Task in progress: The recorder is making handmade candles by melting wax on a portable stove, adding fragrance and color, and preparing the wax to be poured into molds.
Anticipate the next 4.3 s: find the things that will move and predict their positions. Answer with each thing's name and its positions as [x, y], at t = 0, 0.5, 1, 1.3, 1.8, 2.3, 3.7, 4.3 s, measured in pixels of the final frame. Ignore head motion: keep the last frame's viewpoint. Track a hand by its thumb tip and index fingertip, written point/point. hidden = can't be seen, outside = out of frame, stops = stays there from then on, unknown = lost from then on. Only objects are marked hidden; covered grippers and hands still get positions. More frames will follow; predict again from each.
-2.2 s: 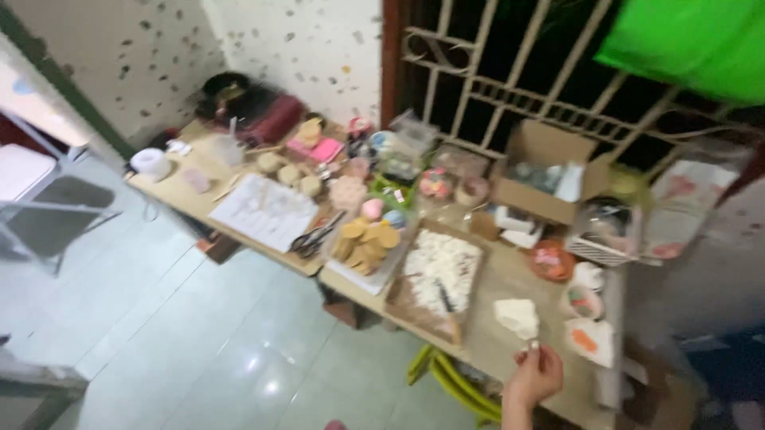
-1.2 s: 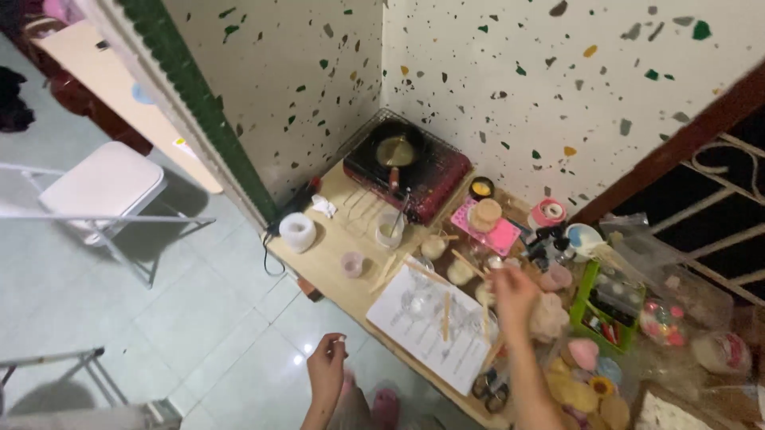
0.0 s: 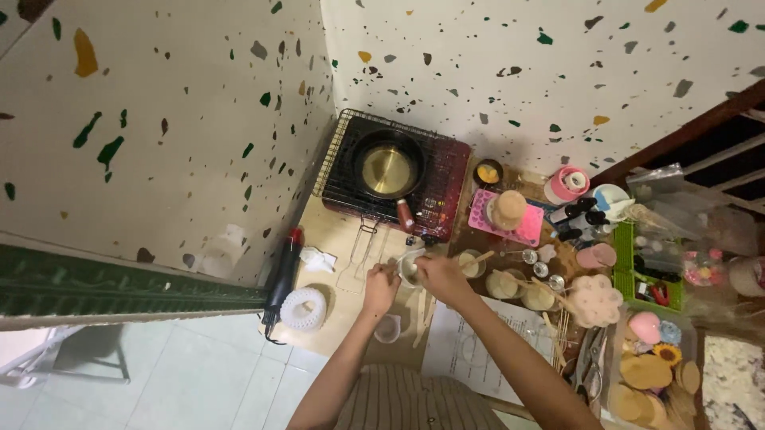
left hand: [397, 277]/[397, 268] [392, 280]/[395, 269] [386, 292]/[395, 277] [385, 291]/[395, 278] [382, 294]/[392, 279] [379, 290]/[382, 281] stops

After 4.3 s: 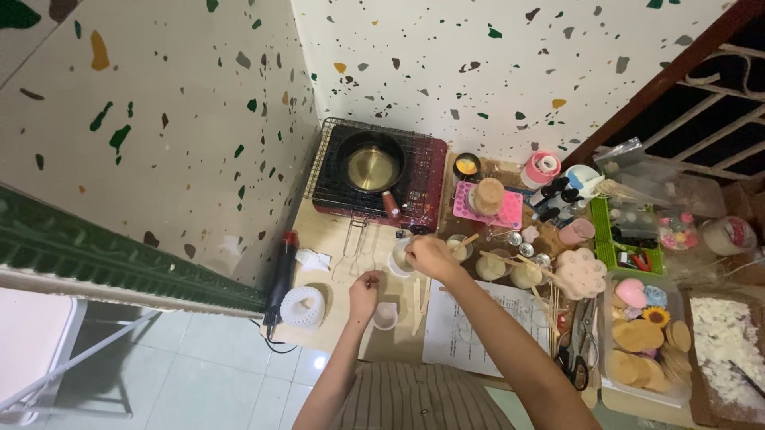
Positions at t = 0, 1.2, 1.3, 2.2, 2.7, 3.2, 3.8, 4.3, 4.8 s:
right hand: [409, 256]/[408, 254] [408, 253]/[411, 254] [406, 249]/[406, 249] [405, 249]/[403, 248] [405, 250]/[403, 247] [415, 245]/[413, 239] [410, 256]/[411, 257] stops

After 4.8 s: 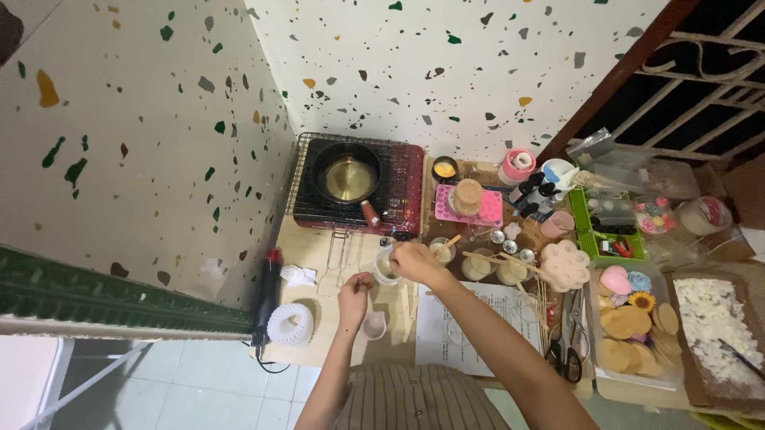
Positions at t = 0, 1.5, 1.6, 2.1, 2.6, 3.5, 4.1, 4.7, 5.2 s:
pale wooden craft stick: hidden hidden hidden [415, 297] [409, 300] [487, 305] [455, 313] stops
left hand: [362, 285]/[368, 275] [368, 286]/[373, 278] [371, 289]/[376, 279] [410, 322]/[410, 325] [406, 325]/[399, 323] [442, 341]/[444, 334] [460, 325]/[461, 319] stops
right hand: [393, 262]/[394, 262] [406, 260]/[401, 244] [427, 249]/[420, 235] [569, 296]/[570, 288] [567, 356]/[563, 346] [488, 332]/[483, 324] [464, 329]/[463, 323] stops

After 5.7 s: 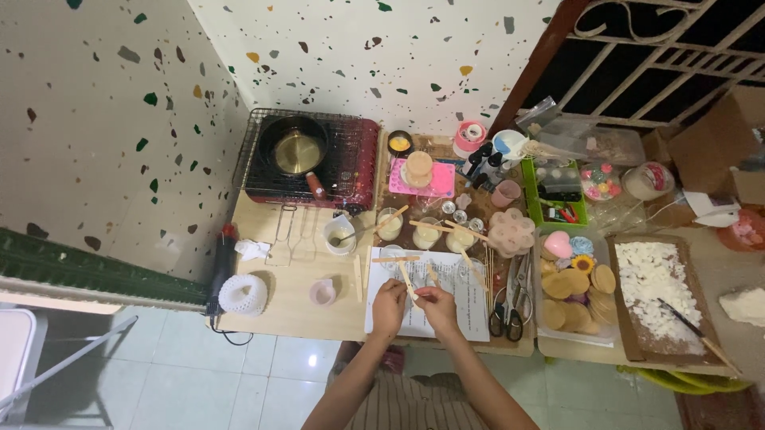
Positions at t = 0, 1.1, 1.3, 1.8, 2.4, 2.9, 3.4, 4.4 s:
left hand: [405, 292]/[407, 287] [390, 293]/[394, 283] [392, 294]/[395, 284] [403, 296]/[406, 287] [395, 294]/[395, 284] [396, 299]/[393, 292] [396, 301]/[393, 294] [331, 286]/[334, 280]
right hand: [415, 298]/[414, 293] [413, 302]/[414, 298] [416, 302]/[415, 298] [418, 304]/[416, 299] [415, 303]/[418, 296] [446, 304]/[454, 290] [436, 305]/[448, 275] [379, 242]/[381, 237]

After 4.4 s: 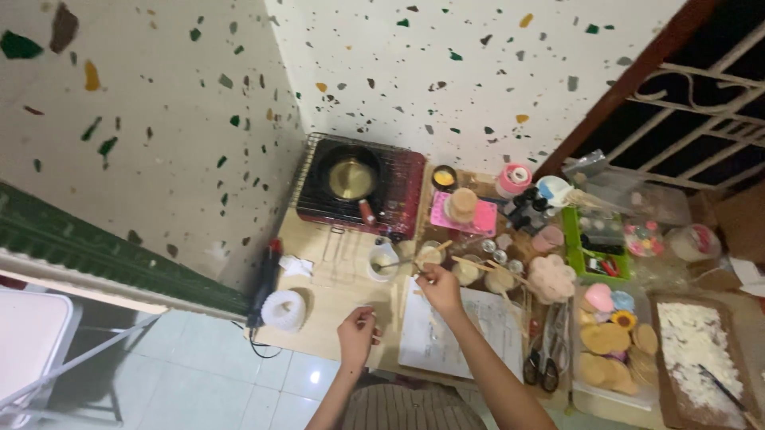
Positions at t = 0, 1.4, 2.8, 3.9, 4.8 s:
metal stirring spoon: [398, 264] [377, 254] stops
left hand: [371, 314]/[373, 308] [364, 274]/[365, 251] stops
right hand: [420, 275]/[422, 270] [378, 261]/[375, 255] stops

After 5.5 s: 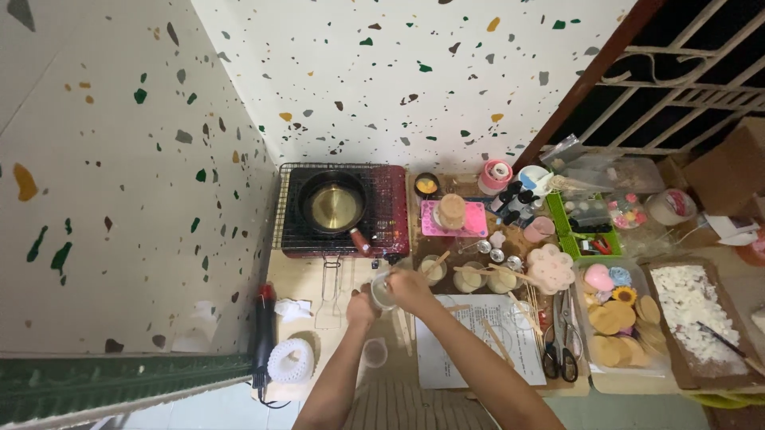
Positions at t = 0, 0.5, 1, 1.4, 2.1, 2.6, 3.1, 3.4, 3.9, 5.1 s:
clear plastic measuring cup: [382, 290] [384, 290] [384, 291] [384, 291] [384, 290] [385, 292] [385, 292] [384, 292] [384, 292] [413, 269]
metal stirring spoon: [387, 285] [386, 285] [384, 287] [387, 288] [387, 288] [386, 287] [383, 286] [387, 282] [389, 288] [426, 271]
left hand: [378, 310]/[368, 287] [381, 304]/[370, 284] [390, 310]/[369, 280] [387, 310]/[371, 280] [387, 311]/[371, 280] [388, 313]/[371, 279] [388, 312]/[371, 281] [388, 312]/[370, 280] [393, 314]/[371, 278] [417, 300]/[401, 257]
right hand: [387, 286]/[384, 283] [388, 288]/[386, 285] [388, 286]/[385, 284] [388, 285]/[391, 285] [387, 288]/[388, 287] [390, 288]/[390, 287] [387, 289]/[385, 288] [387, 288]/[387, 286] [387, 290]/[387, 287] [438, 278]/[427, 266]

